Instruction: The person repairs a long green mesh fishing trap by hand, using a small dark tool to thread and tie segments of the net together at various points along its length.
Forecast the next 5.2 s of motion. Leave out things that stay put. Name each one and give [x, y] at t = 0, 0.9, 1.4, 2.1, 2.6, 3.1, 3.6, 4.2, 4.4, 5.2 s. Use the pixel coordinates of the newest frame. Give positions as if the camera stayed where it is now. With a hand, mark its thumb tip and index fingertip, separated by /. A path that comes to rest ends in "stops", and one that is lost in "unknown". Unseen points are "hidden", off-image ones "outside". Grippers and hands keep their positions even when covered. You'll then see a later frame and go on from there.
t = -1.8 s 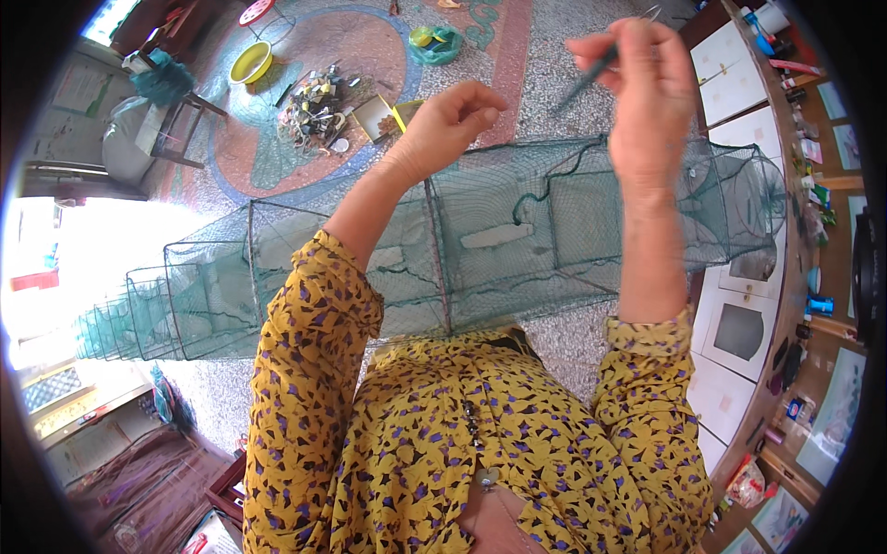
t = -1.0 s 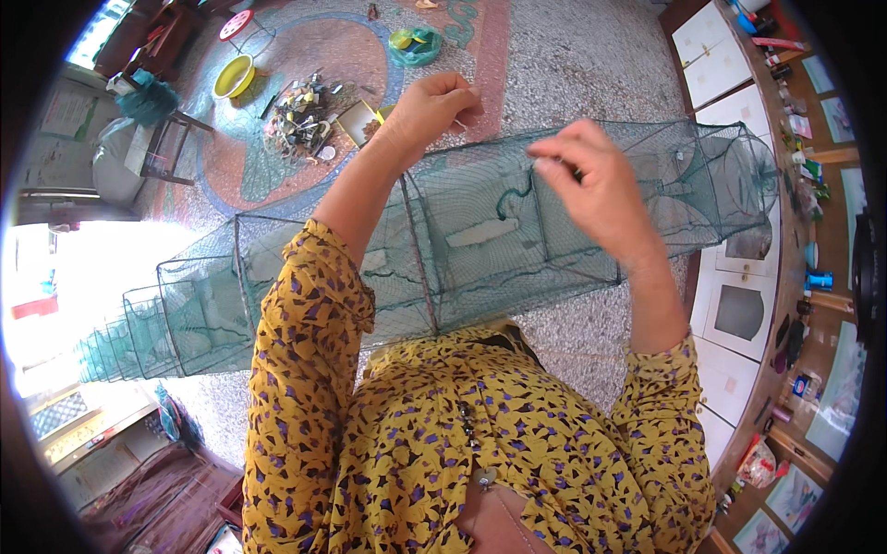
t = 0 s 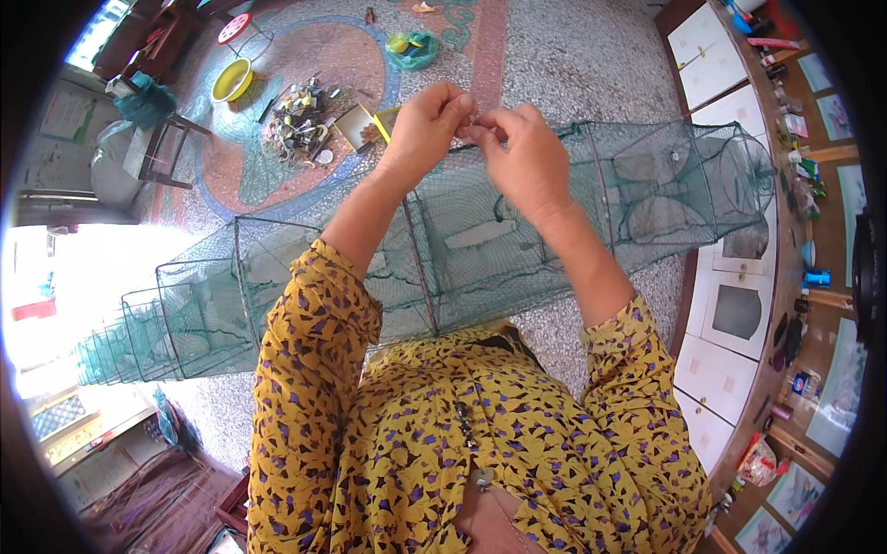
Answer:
dark green netting needle: [496, 136] [523, 154] [537, 165] [491, 134] [509, 88] [753, 64] [554, 163] [526, 152] [522, 147] [561, 44]
left hand: [471, 99]/[473, 112] [501, 125]/[499, 128] [471, 85]/[473, 100] [476, 106]/[478, 117] [472, 96]/[476, 108] [492, 112]/[494, 110] [486, 81]/[488, 96] [489, 102]/[491, 112] [496, 113]/[493, 122] [491, 94]/[494, 103]

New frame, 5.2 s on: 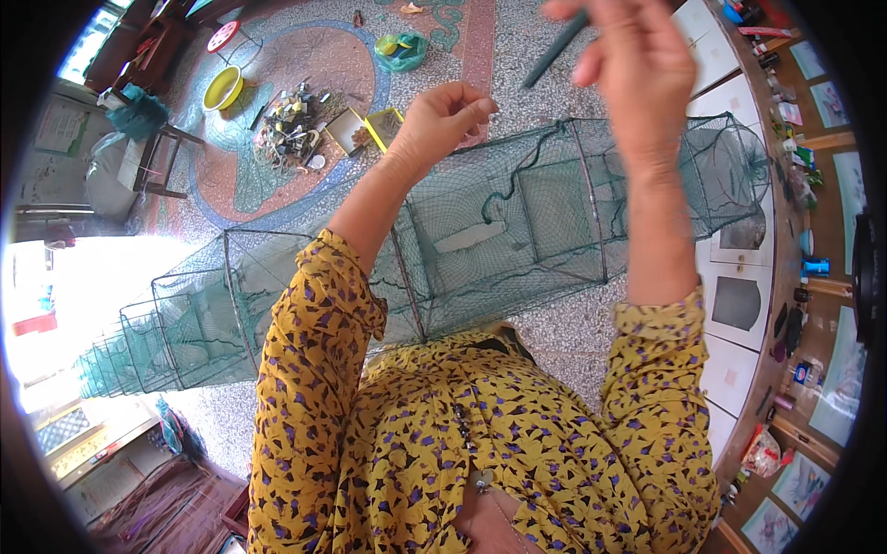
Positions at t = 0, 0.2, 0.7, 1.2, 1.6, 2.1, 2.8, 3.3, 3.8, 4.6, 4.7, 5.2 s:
dark green netting needle: [557, 47] [712, 23] [672, 90] [531, 165] [516, 145] [508, 151] [697, 30] [607, 133] [539, 164] [531, 163] [531, 159] [588, 20]
left hand: [486, 98]/[488, 107] [481, 98]/[485, 103] [500, 98]/[497, 104] [480, 82]/[484, 95] [494, 112]/[494, 120] [495, 85]/[496, 99] [502, 102]/[503, 101] [516, 92]/[511, 104] [501, 89]/[505, 103] [508, 95]/[507, 108] [506, 91]/[507, 104] [527, 119]/[533, 122]

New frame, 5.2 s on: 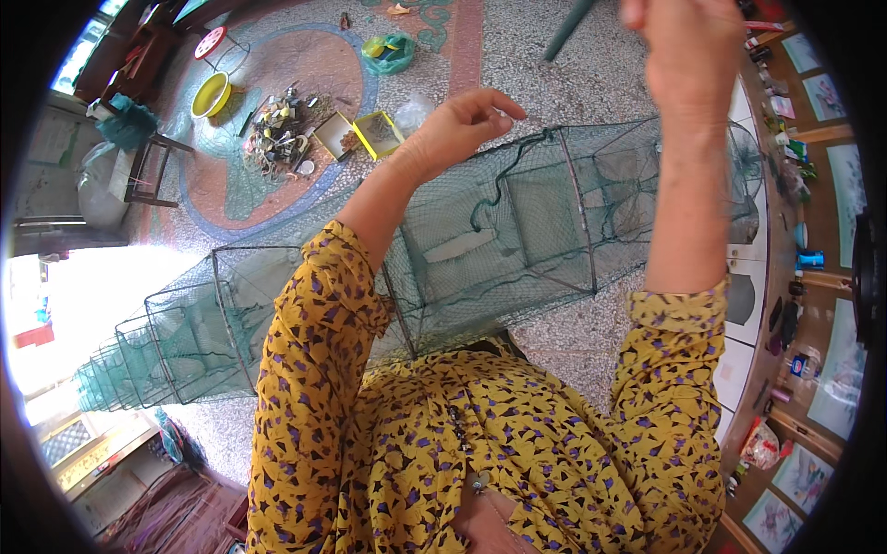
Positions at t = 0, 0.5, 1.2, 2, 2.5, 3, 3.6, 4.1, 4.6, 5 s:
dark green netting needle: [570, 26] [622, 147] [532, 156] [530, 164] [588, 33] [590, 179] [541, 157] [521, 137] [527, 164] [576, 43]
left hand: [513, 125]/[519, 127] [512, 99]/[510, 113] [505, 107]/[507, 119] [490, 102]/[496, 109] [528, 131]/[537, 131] [515, 97]/[515, 104] [509, 96]/[507, 100] [514, 109]/[512, 120] [500, 86]/[506, 98] [505, 95]/[508, 98]
right hand: outside [600, 74]/[590, 81] [527, 158]/[542, 164] [502, 106]/[511, 113] outside [555, 127]/[558, 139] [537, 152]/[544, 159] [522, 139]/[530, 147] [512, 107]/[524, 108] outside

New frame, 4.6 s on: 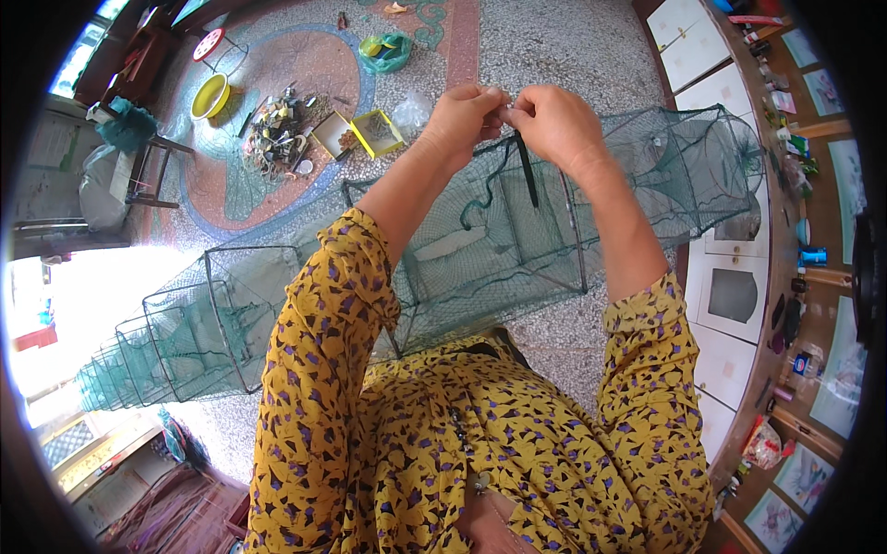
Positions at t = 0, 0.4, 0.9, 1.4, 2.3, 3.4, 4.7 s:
dark green netting needle: [527, 166] [575, 45] [659, 125] [574, 169] [535, 147] [770, 24] [563, 170]
left hand: [499, 89]/[505, 101] [504, 98]/[507, 100] [513, 105]/[519, 114] [509, 92]/[512, 102] [526, 109]/[528, 121] [524, 99]/[526, 103] [504, 92]/[510, 101]
right hand: [511, 109]/[523, 110] outside [636, 106]/[638, 117] [557, 166]/[564, 161] [533, 149]/[547, 158] unknown

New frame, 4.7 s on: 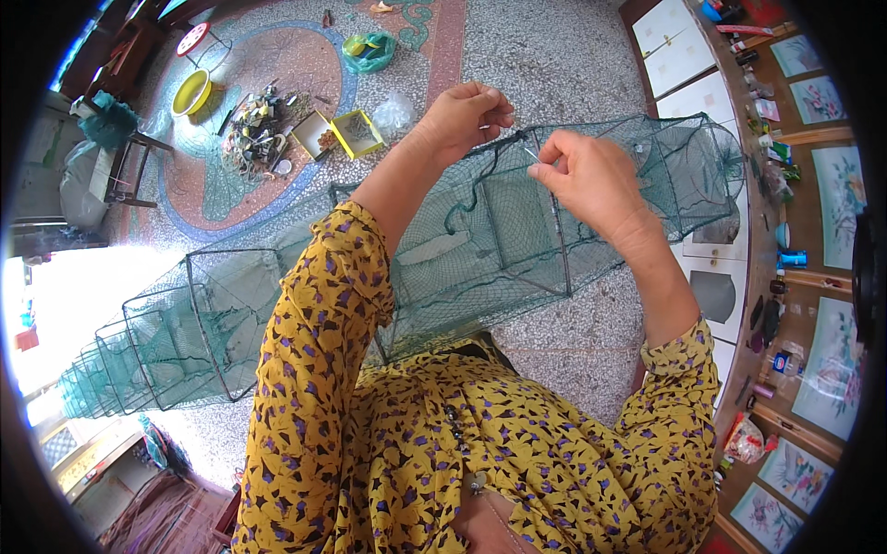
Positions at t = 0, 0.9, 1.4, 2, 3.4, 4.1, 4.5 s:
dark green netting needle: [554, 166] [528, 169] [495, 52] [610, 63] [708, 44] [569, 133] [538, 128]
left hand: [496, 91]/[502, 99] [493, 89]/[498, 98] [515, 103]/[520, 113] [530, 140]/[530, 133] [514, 111]/[512, 113] [487, 102]/[488, 108] [492, 125]/[494, 125]
right hand: [536, 167]/[552, 165] [503, 119]/[523, 123] outside outside/[631, 1] outside [558, 127]/[559, 127] [512, 128]/[518, 122]

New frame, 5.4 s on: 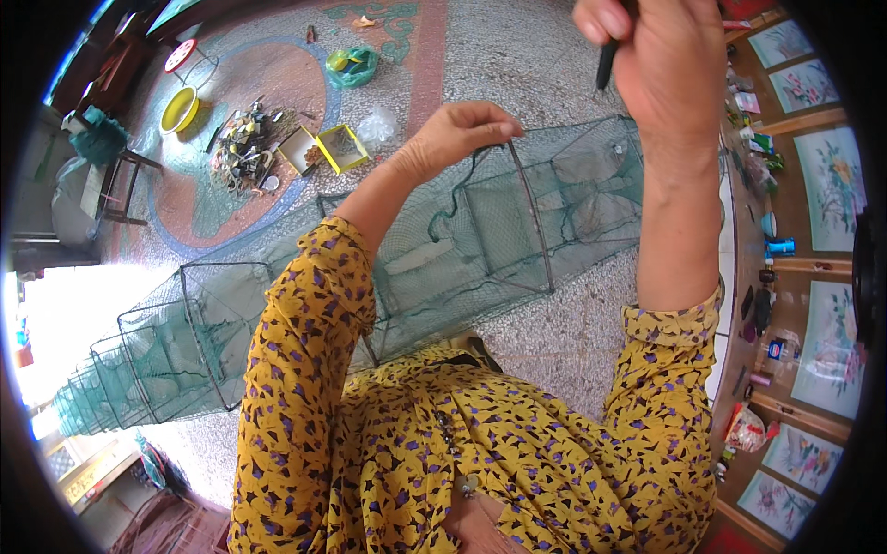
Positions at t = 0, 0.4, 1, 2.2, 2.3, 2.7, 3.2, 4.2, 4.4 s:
dark green netting needle: [610, 50] [538, 152] hidden [416, 121] [411, 130] [370, 167] [298, 183] [416, 144] [420, 162]
long green mesh fishing trap: [380, 281] [373, 274] [352, 277] [348, 277] [345, 279] [344, 284] stops
left hand: [511, 127]/[514, 133] [437, 193]/[429, 187] [363, 208]/[362, 200] [386, 208]/[389, 185] [388, 211]/[389, 186] [390, 214]/[390, 190] [391, 216]/[387, 198] [384, 214]/[367, 200] [392, 209]/[373, 194]
right hand: outside [508, 151]/[495, 153] [410, 267]/[410, 260] [403, 145]/[402, 139] [400, 157]/[399, 152] [366, 190]/[365, 184] [280, 191]/[285, 195] [389, 148]/[387, 147] [413, 165]/[412, 162]

